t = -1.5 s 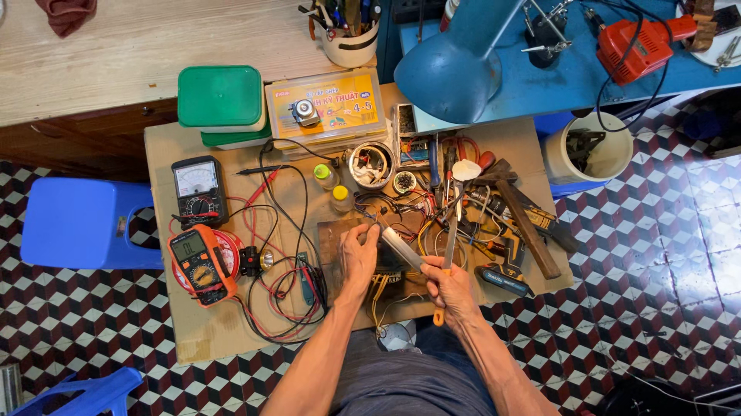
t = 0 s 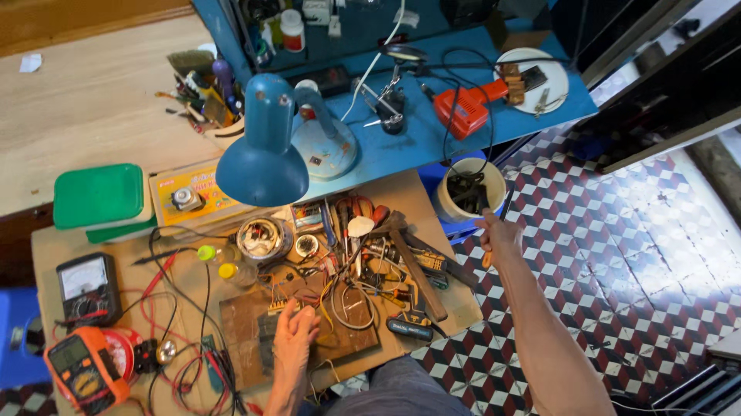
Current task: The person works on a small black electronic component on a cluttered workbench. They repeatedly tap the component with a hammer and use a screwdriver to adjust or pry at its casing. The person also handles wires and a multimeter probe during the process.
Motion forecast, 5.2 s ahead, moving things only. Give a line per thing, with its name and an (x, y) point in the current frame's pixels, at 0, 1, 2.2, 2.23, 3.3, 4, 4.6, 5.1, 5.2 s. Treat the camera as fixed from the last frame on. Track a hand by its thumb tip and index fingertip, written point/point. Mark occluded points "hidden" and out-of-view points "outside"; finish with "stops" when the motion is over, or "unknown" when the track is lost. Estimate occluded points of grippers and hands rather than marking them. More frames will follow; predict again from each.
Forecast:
black transformer with yellow terminals and wires: (278, 335) (281, 330) (277, 331) (278, 331) (276, 330) (276, 330) (264, 340) stops
knife with orange handle: (496, 231) (319, 351) (323, 352) (323, 352) (319, 353) (318, 354) (330, 330) (324, 324) (324, 322)
thin dark lamination strips: hidden hidden hidden hidden (276, 348) (277, 354) (297, 320) (292, 316) (295, 313)
left hand: (304, 312)/(294, 301) (256, 352)/(257, 332) (252, 333)/(254, 339) (254, 333)/(254, 337) (252, 357)/(256, 344) (256, 360)/(263, 345) (259, 347)/(256, 333) (256, 343)/(244, 336) (255, 344)/(245, 334)
right hand: (484, 216)/(479, 224) (308, 336)/(307, 320) (313, 327)/(310, 324) (314, 327)/(311, 324) (305, 338)/(300, 338) (301, 346)/(304, 345) (313, 324)/(315, 319) (307, 327)/(315, 325) (309, 325)/(314, 326)

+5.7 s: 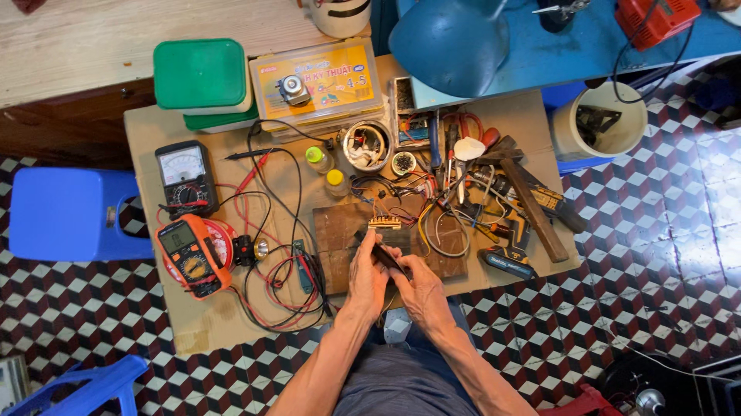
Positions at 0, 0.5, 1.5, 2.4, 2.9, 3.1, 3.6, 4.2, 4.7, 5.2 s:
black transformer with yellow terminals and wires: (388, 239) (388, 239) (388, 239) (370, 249) (371, 245) (373, 245) stops
knife with orange handle: (503, 233) (561, 225) (439, 272) (420, 278) (427, 278) (435, 276) (448, 278) (435, 281) (438, 275) (515, 252)
thin dark lamination strips: (389, 259) (541, 207) hidden hidden hidden hidden hidden hidden hidden hidden
E-shaped metal lamination: hidden hidden hidden hidden hidden hidden (389, 258) (389, 263) (393, 251) (487, 210)
left hand: (365, 236)/(380, 238) (442, 220)/(437, 212) (360, 267)/(353, 253) (367, 263)/(359, 242) (368, 264)/(361, 246) (366, 255)/(364, 249) (361, 267)/(358, 262) (360, 271)/(360, 258) (361, 259)/(367, 251) (377, 247)/(371, 231)
right hand: (394, 271)/(398, 265) (544, 222)/(535, 230) (428, 249)/(419, 243) (417, 249)/(409, 242) (424, 254)/(420, 243) (432, 253)/(424, 244) (442, 258)/(428, 254) (416, 262)/(416, 274) (422, 252)/(416, 264) (498, 229)/(495, 237)

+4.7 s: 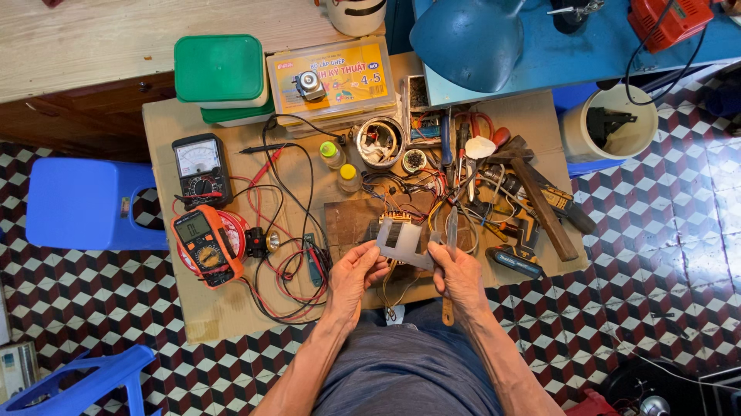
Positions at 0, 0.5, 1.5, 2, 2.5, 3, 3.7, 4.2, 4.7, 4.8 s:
knife with orange handle: (449, 268) (525, 249) (435, 267) (428, 276) stops
E-shaped metal lamination: (405, 244) (499, 207) hidden hidden hidden hidden hidden hidden hidden hidden
left hand: (373, 250)/(378, 244) (389, 240)/(383, 225) (375, 252)/(369, 238) (375, 255)/(368, 237) (377, 251)/(372, 240) (381, 251)/(369, 234) (377, 252)/(380, 239) (385, 256)/(388, 240) stops
right hand: (433, 246)/(427, 257) (509, 227)/(506, 235) (428, 240)/(421, 235) (427, 241)/(422, 237) (432, 244)/(425, 240) (430, 243)/(421, 241) (434, 245)/(423, 244) (437, 246)/(426, 244) (434, 243)/(421, 244) (432, 243)/(420, 243)

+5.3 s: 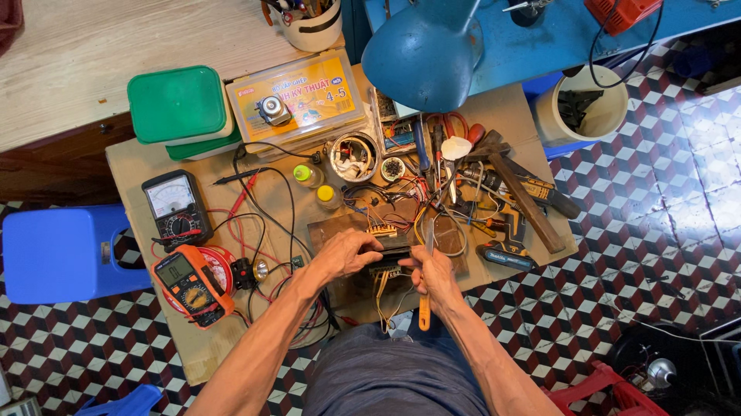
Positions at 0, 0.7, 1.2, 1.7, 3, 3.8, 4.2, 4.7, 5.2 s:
black transformer with yellow terminals and wires: (386, 248) (383, 252) (385, 253) (370, 261) (405, 240) (379, 254) (379, 251) (385, 252) (385, 252)
knife with orange handle: (426, 275) (436, 262) (444, 252) (460, 257) (593, 175) (423, 284) (422, 289) (451, 282) (531, 230)
E-shaped metal lamination: (391, 254) (389, 254) (389, 246) (413, 235) hidden hidden hidden hidden hidden
flat metal lamination strip: hidden hidden hidden hidden hidden hidden hidden (400, 255) (492, 191)
left hand: (379, 257)/(376, 246) (375, 263)/(376, 251) (373, 262)/(376, 250) (353, 208)/(370, 209) (397, 265)/(391, 240) (364, 274)/(352, 254) (371, 274)/(353, 255) (369, 254)/(366, 254) (409, 239)/(394, 223)
right hand: (417, 249)/(411, 250) (407, 265)/(405, 246) (407, 259)/(403, 252) (428, 243)/(427, 254) (578, 151)/(568, 155) (408, 262)/(408, 251) (410, 261)/(412, 248) (427, 257)/(427, 258) (524, 204)/(525, 206)

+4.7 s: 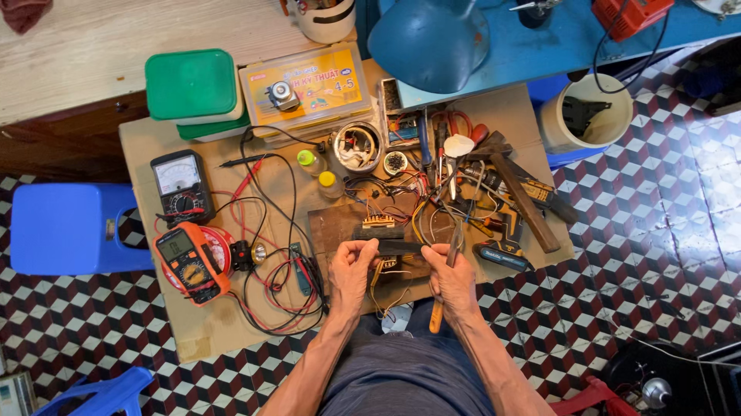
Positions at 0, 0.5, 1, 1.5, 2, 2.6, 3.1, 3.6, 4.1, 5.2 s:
knife with orange handle: (446, 277) (527, 238) (499, 245) (420, 282) (422, 281) (434, 285) (438, 258) (514, 254) (582, 195) (422, 278)
flat metal lamination strip: (399, 247) (493, 198) hidden hidden hidden hidden hidden hidden hidden hidden
E-shaped metal lamination: hidden hidden hidden hidden hidden (378, 248) (379, 238) (487, 209) hidden hidden
left hand: (371, 243)/(369, 244) (410, 234)/(397, 219) (349, 258)/(339, 242) (360, 264)/(352, 242) (366, 257)/(353, 243) (353, 254)/(348, 249) (357, 248)/(353, 236) (379, 265)/(374, 234) (380, 265)/(376, 238) (368, 252)/(355, 237)
right hand: (425, 251)/(425, 253) (522, 212)/(522, 215) (491, 212)/(477, 211) (409, 257)/(404, 242) (411, 253)/(405, 243) (411, 254)/(408, 245) (421, 255)/(410, 244) (504, 221)/(501, 230) (569, 168)/(562, 171) (411, 245)/(409, 238)

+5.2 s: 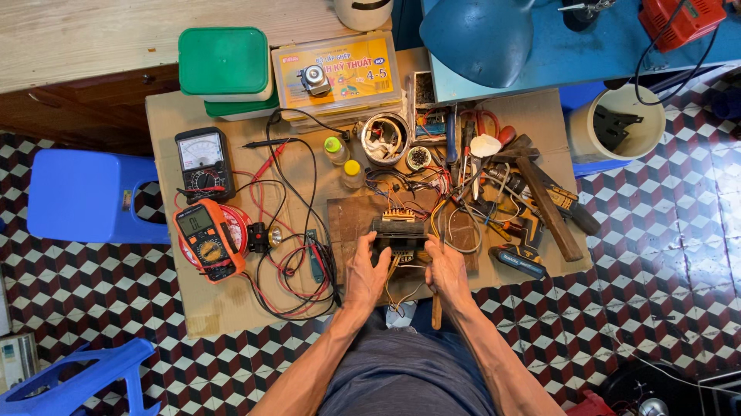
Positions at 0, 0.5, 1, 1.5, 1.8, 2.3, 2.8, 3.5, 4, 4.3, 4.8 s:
knife with orange handle: (438, 277) (459, 267) (494, 269) (495, 258) (494, 258) (618, 216) (446, 277) (435, 277) (457, 278) (461, 270) (474, 262)
E-shaped metal lamination: hidden (402, 240) (442, 239) (439, 235) (440, 232) (618, 154) hidden hidden hidden hidden hidden
E-shaped metal lamination: hidden hidden hidden hidden hidden hidden hidden hidden (401, 242) (401, 239) (428, 244)
left hand: (386, 248)/(373, 232) (378, 237)/(374, 235) (410, 231)/(415, 233) (428, 228)/(430, 231) (426, 224)/(433, 231) (403, 235)/(393, 222) (369, 255)/(362, 234) (379, 254)/(368, 233) (374, 249)/(372, 243) (375, 244)/(372, 238) (404, 229)/(400, 229)
right hand: (430, 244)/(426, 237) (437, 237)/(433, 236) (475, 240)/(468, 242) (471, 233)/(467, 238) (471, 233)/(466, 240) (620, 184)/(607, 188) (432, 243)/(425, 233) (425, 250)/(422, 234) (434, 253)/(429, 241) (425, 250)/(430, 237) (455, 225)/(451, 246)

